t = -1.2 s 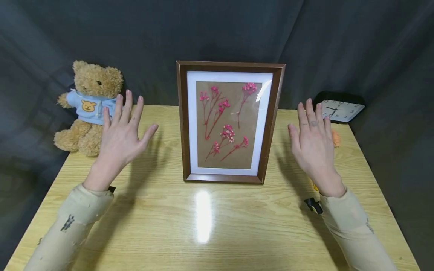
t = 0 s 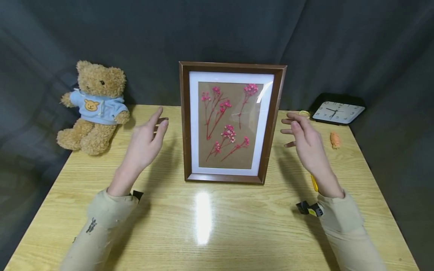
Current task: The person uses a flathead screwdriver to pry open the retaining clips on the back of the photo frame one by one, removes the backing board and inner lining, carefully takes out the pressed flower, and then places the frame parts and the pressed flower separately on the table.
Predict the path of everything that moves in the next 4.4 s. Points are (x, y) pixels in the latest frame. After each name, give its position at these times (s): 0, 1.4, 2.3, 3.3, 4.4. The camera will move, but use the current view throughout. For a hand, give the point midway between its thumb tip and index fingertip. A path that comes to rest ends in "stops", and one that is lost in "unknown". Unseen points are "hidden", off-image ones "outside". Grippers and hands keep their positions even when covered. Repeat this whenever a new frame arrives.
brown wooden photo frame: (229, 123) (229, 124) (228, 122) (229, 130) (228, 155)
left hand: (165, 112) (185, 126) (179, 129) (178, 133) (188, 149)
right hand: (294, 116) (275, 129) (279, 131) (279, 136) (273, 150)

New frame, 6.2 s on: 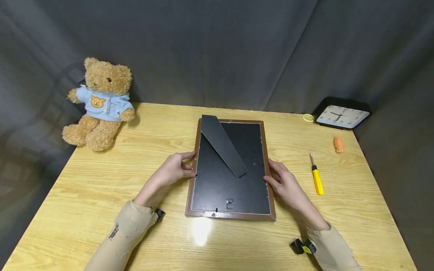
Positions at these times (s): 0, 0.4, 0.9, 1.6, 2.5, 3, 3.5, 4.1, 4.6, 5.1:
yellow flathead screwdriver: (316, 175) (316, 175) (316, 174) (316, 174) (303, 160) (263, 165) (240, 172) (228, 173) (222, 174) (221, 174)
left hand: (196, 164) (196, 162) (190, 165) (190, 188) stops
right hand: (270, 169) (269, 170) (302, 166) (321, 183) (315, 172) (279, 169) (254, 173) (242, 174) (238, 177) (236, 179)

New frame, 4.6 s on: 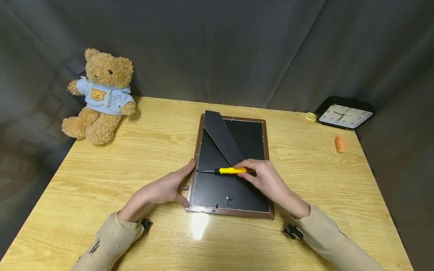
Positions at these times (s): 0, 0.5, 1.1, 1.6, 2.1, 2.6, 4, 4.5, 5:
yellow flathead screwdriver: (224, 171) (223, 171) (222, 170) (221, 171) (222, 170) (221, 168) (216, 165) (207, 161) (200, 160)
right hand: (239, 174) (237, 176) (237, 173) (236, 174) (236, 172) (236, 170) (225, 164) (209, 157) (198, 156)

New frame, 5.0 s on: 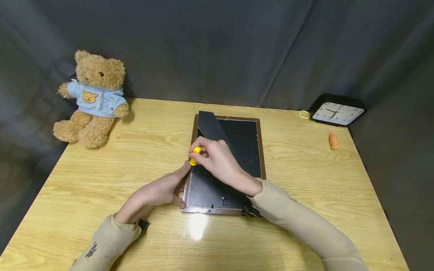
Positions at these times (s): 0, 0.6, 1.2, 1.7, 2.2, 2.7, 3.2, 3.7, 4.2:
yellow flathead screwdriver: (194, 160) (200, 165) (216, 157) (253, 149) (273, 164) (273, 171) (279, 184) (274, 193) (287, 185)
left hand: (190, 185) (190, 185) (189, 186) (187, 178) (187, 140) (191, 129) (194, 123) (197, 120) (193, 123)
right hand: (192, 156) (201, 163) (226, 155) (268, 154) (281, 167) (278, 177) (272, 194) (269, 209) (280, 198)

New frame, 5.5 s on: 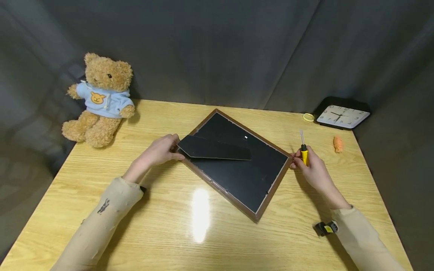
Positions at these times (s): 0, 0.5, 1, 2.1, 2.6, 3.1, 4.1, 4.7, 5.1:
yellow flathead screwdriver: (304, 154) (296, 141) (285, 133) (215, 161) (230, 159) (264, 137) (240, 159) (208, 162) (211, 155)
left hand: (181, 154) (183, 163) (184, 164) (185, 147) stops
right hand: (301, 158) (291, 143) (282, 135) (212, 166) (227, 150) (257, 131) (247, 160) (221, 155) (217, 142)

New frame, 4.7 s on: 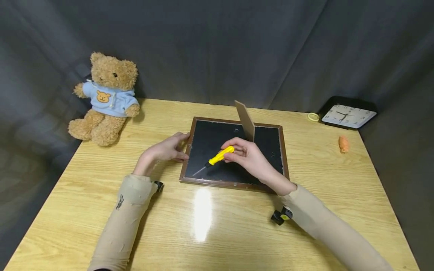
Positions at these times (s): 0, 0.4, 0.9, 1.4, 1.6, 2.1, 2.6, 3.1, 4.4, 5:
yellow flathead screwdriver: (213, 161) (216, 154) (210, 151) (209, 152) (209, 152) (207, 153) stops
right hand: (226, 154) (222, 141) (214, 136) (211, 136) (210, 136) (207, 137) (205, 139) stops

